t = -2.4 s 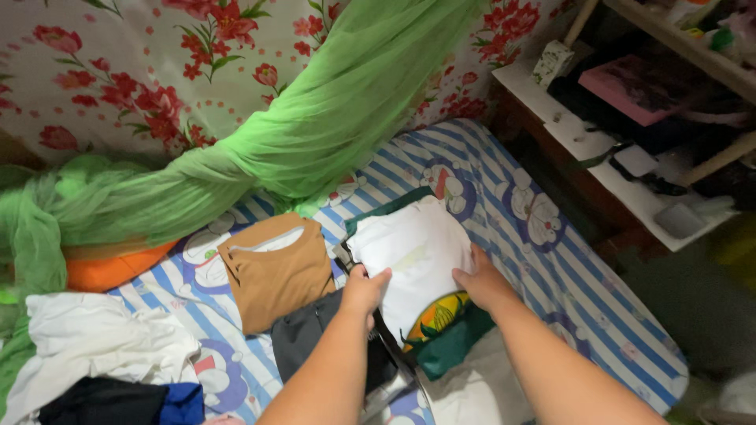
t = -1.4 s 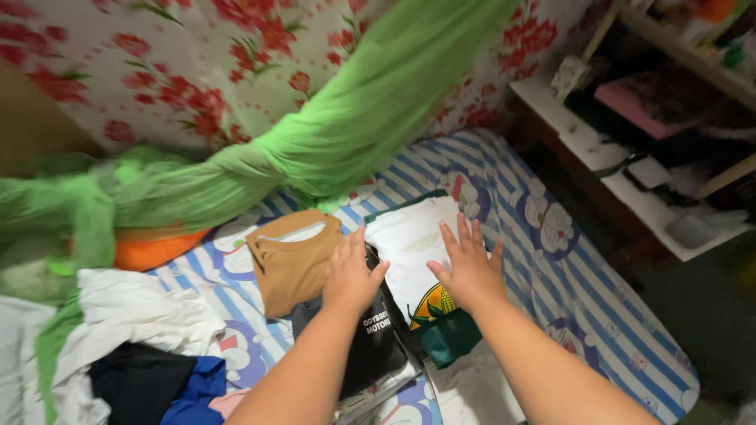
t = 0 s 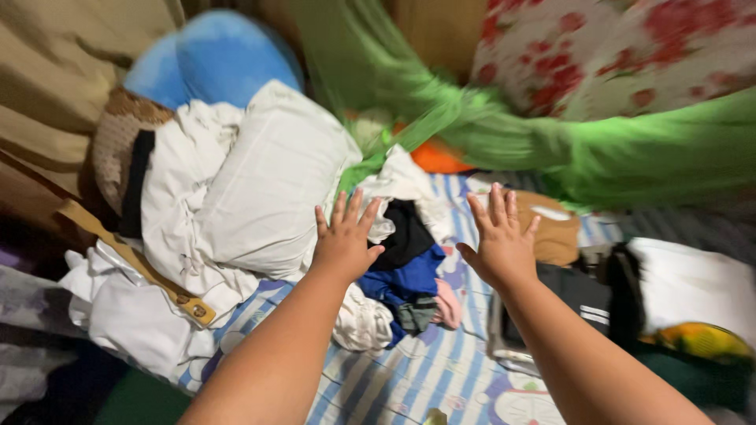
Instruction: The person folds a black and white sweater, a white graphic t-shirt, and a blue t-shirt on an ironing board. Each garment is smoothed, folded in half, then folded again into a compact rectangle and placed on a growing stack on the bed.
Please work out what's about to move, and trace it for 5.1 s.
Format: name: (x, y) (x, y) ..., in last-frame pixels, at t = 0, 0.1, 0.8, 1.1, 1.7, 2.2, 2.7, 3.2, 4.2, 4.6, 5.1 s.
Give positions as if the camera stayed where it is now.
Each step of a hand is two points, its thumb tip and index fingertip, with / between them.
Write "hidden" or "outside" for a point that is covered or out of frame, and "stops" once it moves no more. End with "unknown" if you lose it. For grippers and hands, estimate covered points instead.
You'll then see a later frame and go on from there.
blue t-shirt with white side panels: (402, 281) (402, 281) (416, 300) (408, 256) (424, 184) (438, 226) outside outside outside outside outside
left hand: (380, 251)/(377, 199) (370, 250)/(365, 202) (365, 265)/(359, 227) (390, 257)/(379, 205) (356, 179)/(352, 163) (359, 117)/(364, 108) outside outside outside outside outside
right hand: (458, 249)/(470, 194) (441, 241)/(450, 194) (425, 271)/(426, 252) (423, 208)/(421, 195) (462, 102)/(455, 65) (528, 156)/(536, 148) unknown

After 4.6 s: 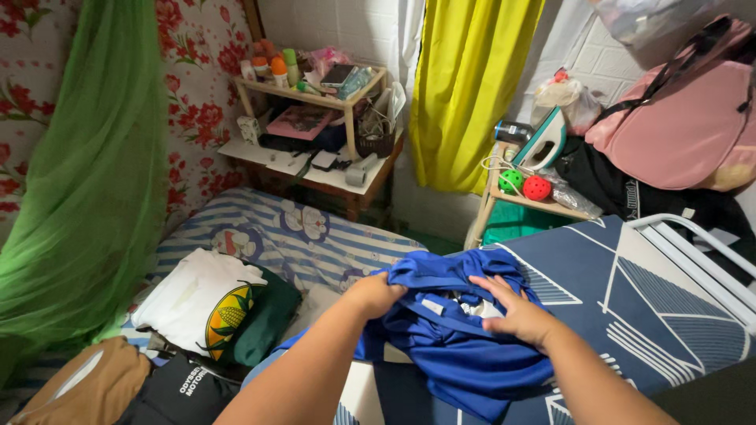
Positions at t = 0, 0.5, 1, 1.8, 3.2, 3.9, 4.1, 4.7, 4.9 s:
blue t-shirt with white side panels: (449, 328) (470, 319) (484, 308) (513, 296) (479, 292) (511, 293) (515, 287) (497, 301) (483, 304)
left hand: (408, 289)/(396, 280) (413, 305)/(392, 281) (396, 344)/(373, 311) (355, 277)/(349, 270) (343, 303)/(348, 294) (286, 274)/(279, 267) (274, 274)/(278, 271) (343, 301)/(335, 289) (370, 350)/(356, 322)
right hand: (479, 331)/(469, 282) (568, 280)/(552, 279) (623, 254)/(640, 248) (668, 192)/(654, 174) (586, 247)/(589, 234) (684, 214)/(673, 204) (704, 197)/(689, 195) (617, 298)/(606, 258) (591, 312)/(575, 296)

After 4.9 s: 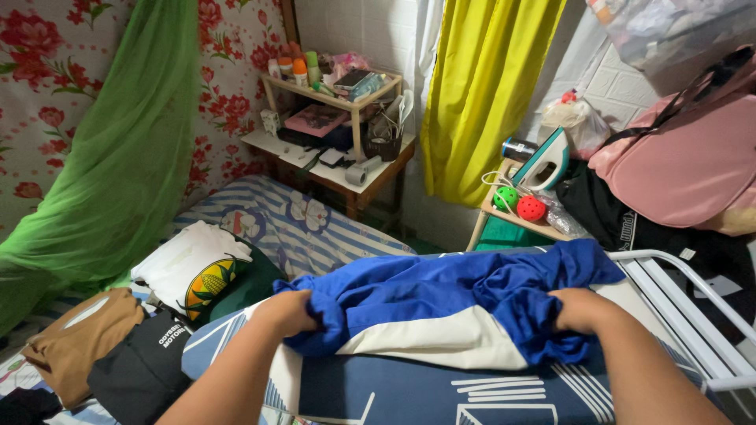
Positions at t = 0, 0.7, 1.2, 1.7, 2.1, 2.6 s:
blue t-shirt with white side panels: (437, 307) (431, 230) (406, 229) (439, 236) (439, 314) (432, 331)
left hand: (316, 330)/(310, 303) (241, 210)/(245, 206) (218, 185)/(229, 184) (180, 208)/(191, 187) (264, 291)/(272, 294) (265, 301)/(263, 312)
right hand: (550, 334)/(539, 317) (620, 197)/(629, 187) (619, 169)/(580, 168) outside/(734, 77) (620, 285)/(613, 283) (577, 317)/(590, 333)

